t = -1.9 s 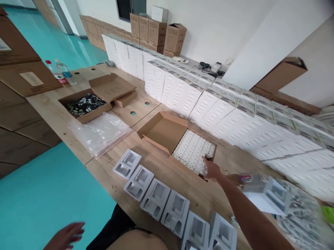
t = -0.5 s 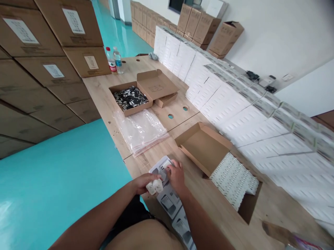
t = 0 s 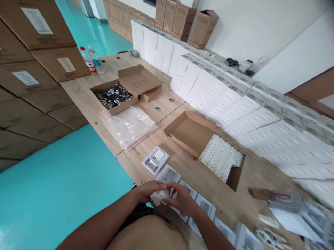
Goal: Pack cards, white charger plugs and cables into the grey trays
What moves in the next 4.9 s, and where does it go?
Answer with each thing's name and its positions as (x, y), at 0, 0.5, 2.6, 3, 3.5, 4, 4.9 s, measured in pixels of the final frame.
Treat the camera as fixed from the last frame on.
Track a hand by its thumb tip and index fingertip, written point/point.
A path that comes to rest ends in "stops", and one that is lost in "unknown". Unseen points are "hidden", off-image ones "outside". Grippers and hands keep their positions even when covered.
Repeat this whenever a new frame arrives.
white charger plug: (158, 197) (156, 191) (189, 190) stops
white charger plug: hidden hidden hidden hidden (225, 179) (205, 217) (220, 214)
white charger plug: hidden hidden hidden hidden (221, 188) (193, 227) outside
left hand: (166, 185)/(169, 189) (165, 181)/(167, 190) (174, 172)/(173, 175) (181, 176)/(182, 178) (208, 168)/(215, 177) (207, 208)/(206, 221) (229, 248)/outside
right hand: (167, 200)/(164, 189) (173, 177)/(172, 175) (224, 166)/(230, 159) (228, 167)/(233, 159) (224, 187)/(237, 177) (211, 234)/(214, 227) outside

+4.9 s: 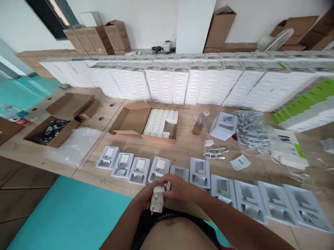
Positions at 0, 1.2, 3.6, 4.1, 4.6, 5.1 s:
white charger plug: hidden (187, 179) (177, 172) stops
white charger plug: (157, 203) (180, 193) (222, 184) stops
white charger plug: hidden hidden hidden hidden (168, 132) (202, 183)
left hand: (162, 183)/(165, 191) (188, 167)/(193, 178) unknown
right hand: (165, 196)/(162, 189) (197, 183)/(194, 178) (195, 154)/(191, 150) unknown

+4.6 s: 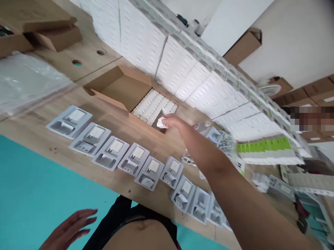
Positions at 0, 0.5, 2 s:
white charger plug: (162, 123) (178, 188) (230, 226)
left hand: (88, 210)/(97, 203) (183, 178)/(183, 178) (239, 222)/(230, 208)
right hand: (161, 122)/(161, 120) (178, 201)/(181, 183) (237, 234)/(236, 223)

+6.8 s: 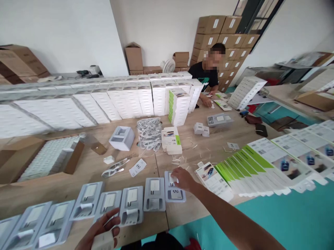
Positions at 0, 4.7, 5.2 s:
white charger plug: (175, 178) (166, 180) (166, 180)
coiled white cable: (111, 172) (104, 172) (58, 211)
right hand: (176, 182)/(173, 177) (106, 169)/(109, 169) (63, 198)/(68, 196)

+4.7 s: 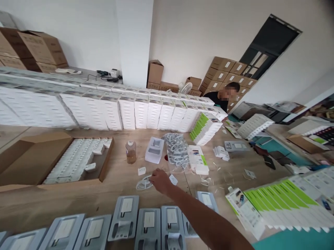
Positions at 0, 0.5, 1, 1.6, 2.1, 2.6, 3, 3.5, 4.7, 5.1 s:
coiled white cable: (145, 184) (135, 230) (139, 216) (135, 224) (134, 213) (129, 215) (134, 216) (141, 225) outside hidden
right hand: (151, 181)/(152, 182) (145, 213)/(149, 211) (146, 209)/(148, 212) (137, 211)/(139, 215) (138, 212)/(137, 205) (142, 212)/(136, 209) (144, 213)/(146, 218) (148, 219)/(146, 224) unknown

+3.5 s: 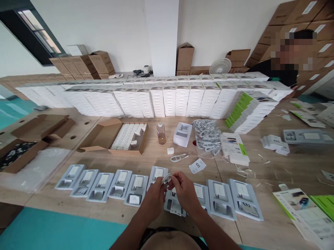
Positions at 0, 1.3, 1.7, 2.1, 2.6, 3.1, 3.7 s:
coiled white cable: (167, 179) outside outside outside (51, 225) (48, 204) (63, 184)
left hand: (165, 184)/(168, 187) outside outside (43, 221)/(52, 206) (57, 190)/(66, 184) (62, 184)/(64, 186) (60, 185)/(64, 180)

